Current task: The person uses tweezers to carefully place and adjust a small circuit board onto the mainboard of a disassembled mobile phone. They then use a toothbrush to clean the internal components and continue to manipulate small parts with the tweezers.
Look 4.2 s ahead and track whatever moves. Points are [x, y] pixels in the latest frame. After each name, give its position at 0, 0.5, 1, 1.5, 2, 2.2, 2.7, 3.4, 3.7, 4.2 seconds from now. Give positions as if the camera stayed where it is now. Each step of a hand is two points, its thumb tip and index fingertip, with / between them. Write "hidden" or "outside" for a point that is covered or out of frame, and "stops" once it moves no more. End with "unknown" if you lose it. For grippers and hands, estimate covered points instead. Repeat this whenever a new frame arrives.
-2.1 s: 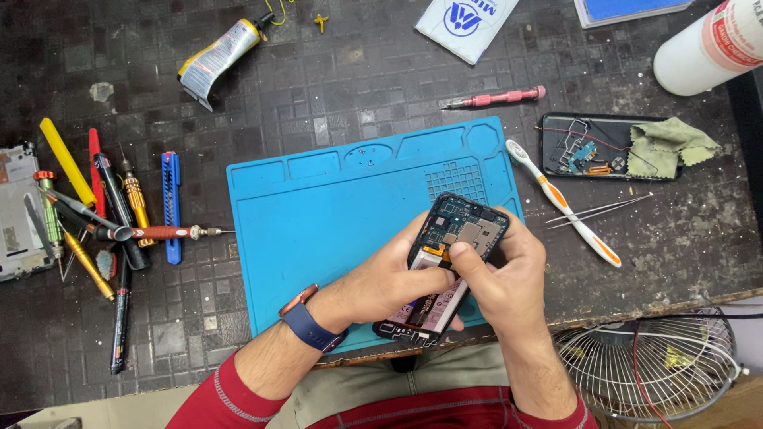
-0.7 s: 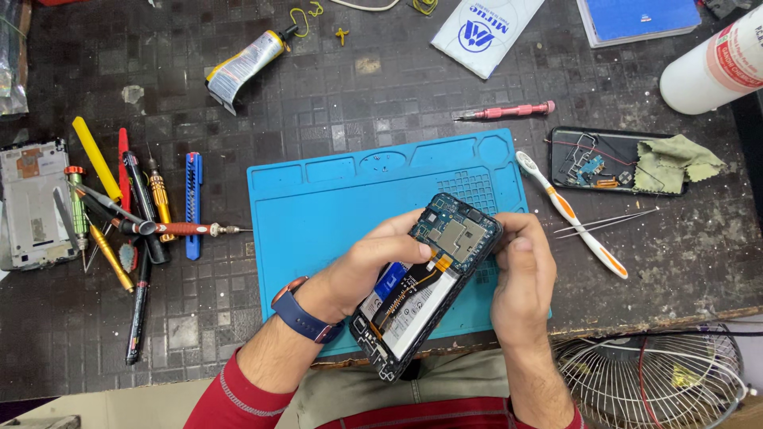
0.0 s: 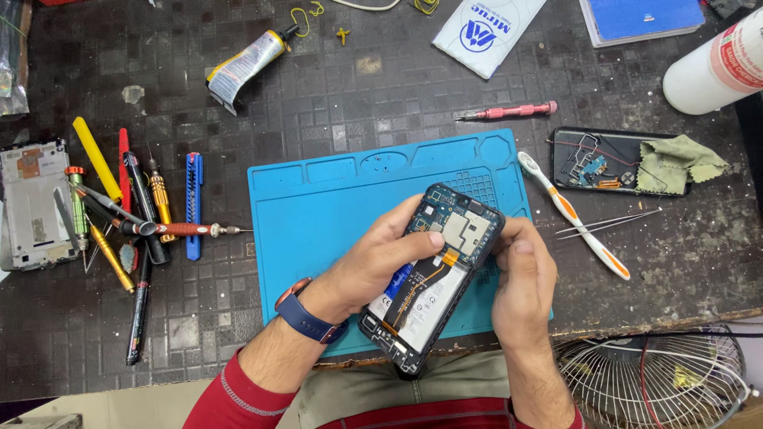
opened black phone with exposed battery and mainboard: [432, 276] [412, 232] [413, 226] [405, 226] [402, 225] [406, 225] [432, 215] [429, 218] [431, 234] [429, 237]
left hand: [439, 234]/[459, 206] [406, 189]/[424, 177] [407, 194]/[436, 184] [417, 203]/[421, 178] [411, 204]/[414, 175] [407, 215]/[415, 176] [373, 180]/[428, 182] [367, 178]/[423, 191] [378, 182]/[426, 197] [372, 178]/[406, 201]
right hand: [525, 239]/[485, 236] [469, 273]/[459, 269] [479, 243]/[467, 263] [457, 261]/[460, 261] [446, 274]/[454, 262] [442, 269]/[456, 260] [499, 236]/[492, 227] [497, 233]/[492, 223] [493, 237]/[496, 224] [489, 233]/[507, 217]

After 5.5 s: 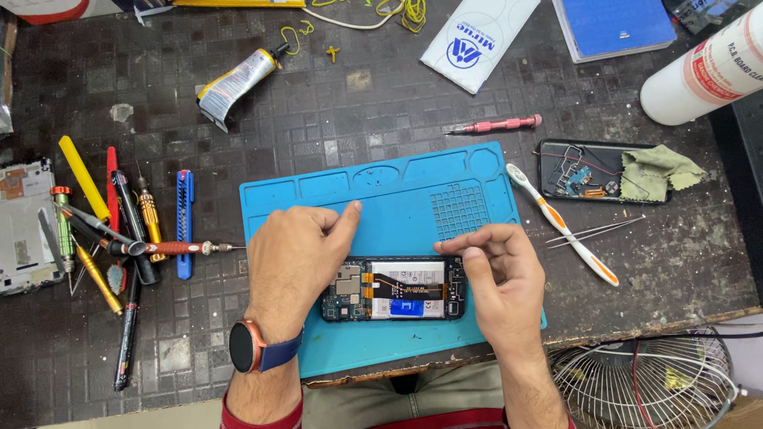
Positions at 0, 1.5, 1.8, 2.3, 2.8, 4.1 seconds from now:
orange and white toothbrush: [560, 224] [560, 224] [560, 224] [578, 238] [667, 292] [547, 355]
left hand: [356, 206]/[336, 252] [329, 202]/[315, 241] [370, 212]/[350, 235] [408, 251]/[388, 247] [406, 249]/[388, 243] [418, 278]/[404, 253]
right hand: [470, 248]/[470, 240] [474, 251]/[460, 217] [575, 271]/[592, 257] [636, 288]/[641, 288] [740, 367]/[686, 341] [574, 383]/[581, 346]

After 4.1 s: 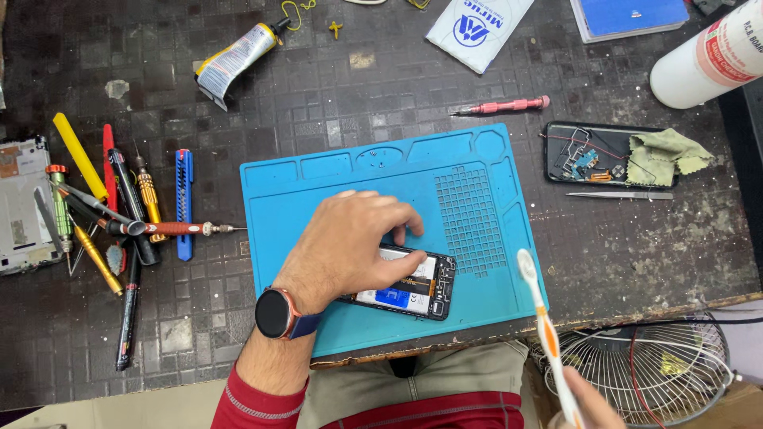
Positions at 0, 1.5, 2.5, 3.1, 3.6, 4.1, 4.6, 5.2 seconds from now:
opened black phone with exposed battery and mainboard: [389, 281] [383, 265] [386, 270] stops
orange and white toothbrush: [552, 343] [714, 216] stops
silver metal tweezers: [621, 195] [637, 247] [608, 215] [561, 241] [521, 246] [515, 250] [513, 256] [350, 322]
left hand: [424, 264]/[411, 239] [425, 297]/[410, 233] [432, 305]/[412, 237] [436, 303]/[410, 236] [436, 305]/[407, 240] [434, 302]/[405, 238] [434, 300]/[404, 235] [442, 297]/[405, 232]
right hand: [578, 371]/[587, 335] [671, 236]/[666, 237] [577, 246]/[584, 208] [518, 247]/[528, 231] [483, 248]/[499, 240] [479, 249]/[498, 242] [475, 252]/[494, 248] [353, 346]/[343, 296]

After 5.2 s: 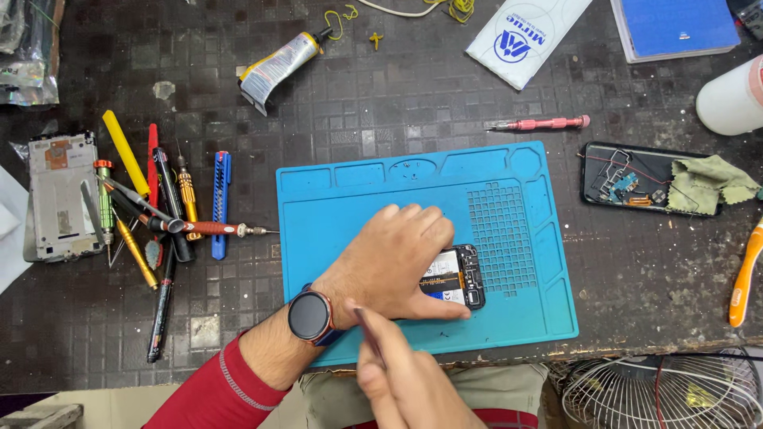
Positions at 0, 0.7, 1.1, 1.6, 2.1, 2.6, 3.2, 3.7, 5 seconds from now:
silver metal tweezers: [372, 338] [339, 320] [348, 318] [368, 321] [564, 272] [562, 262] [547, 270] [544, 280] [542, 269]
right hand: [373, 362]/[364, 309] [338, 349]/[319, 309] [345, 347]/[323, 308] [380, 350]/[354, 339] [544, 298]/[526, 277] [523, 258]/[532, 251] [500, 265]/[523, 261] stops

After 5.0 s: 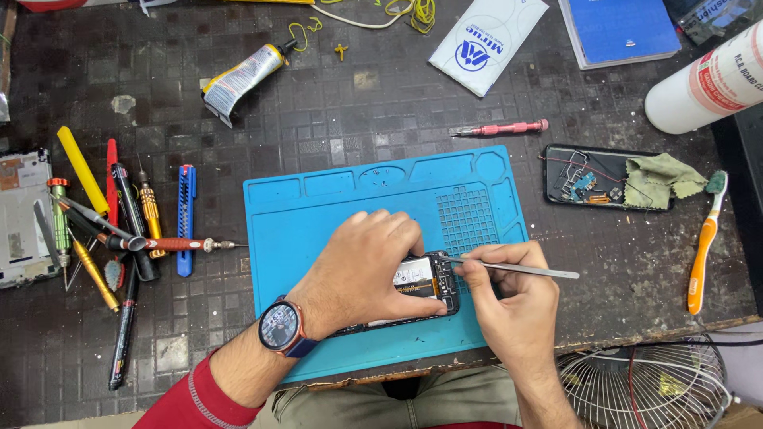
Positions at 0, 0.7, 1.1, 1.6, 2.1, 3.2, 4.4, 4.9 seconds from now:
silver metal tweezers: [510, 267] [504, 273] [506, 269] [504, 269] [500, 265] [486, 273] [482, 275] [477, 273]
left hand: [444, 316]/[406, 260] [443, 314]/[406, 260] [442, 313]/[407, 260] [441, 312]/[408, 257] [440, 274]/[435, 252] [445, 277]/[453, 261] [446, 296]/[451, 249] [445, 297]/[450, 243]
right hand: [471, 264]/[489, 259] [465, 268]/[484, 264] [464, 265]/[479, 259] [462, 264]/[470, 258] [458, 263]/[466, 256] [479, 273]/[476, 261] [481, 286]/[488, 272] [474, 282]/[480, 267]

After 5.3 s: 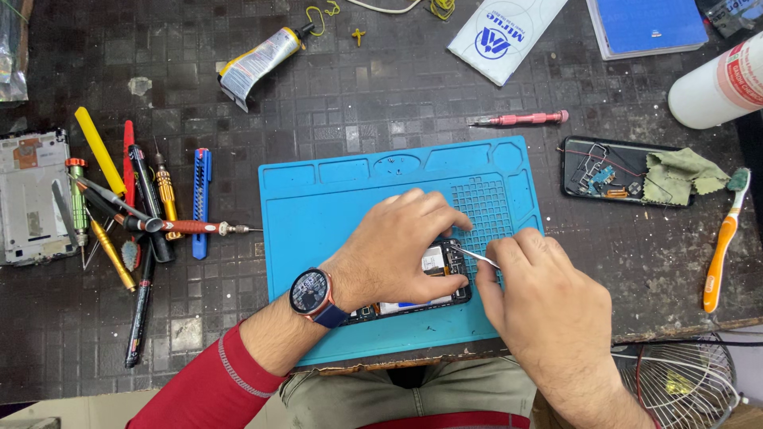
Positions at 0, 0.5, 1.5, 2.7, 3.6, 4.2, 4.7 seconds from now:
silver metal tweezers: [496, 265] [491, 259] [493, 268] [493, 256] [514, 257] [509, 261] [508, 262]
left hand: [459, 284]/[463, 231] [456, 284]/[465, 217] [454, 284]/[465, 214] [455, 286]/[465, 197] [455, 285]/[460, 207] [458, 284]/[460, 196] [458, 287]/[458, 194]
right hand: [483, 265]/[498, 259] [477, 260]/[490, 254] [477, 266]/[490, 266] [474, 257]/[483, 250] [468, 254]/[473, 248] [467, 257]/[472, 247] [473, 263]/[475, 247]

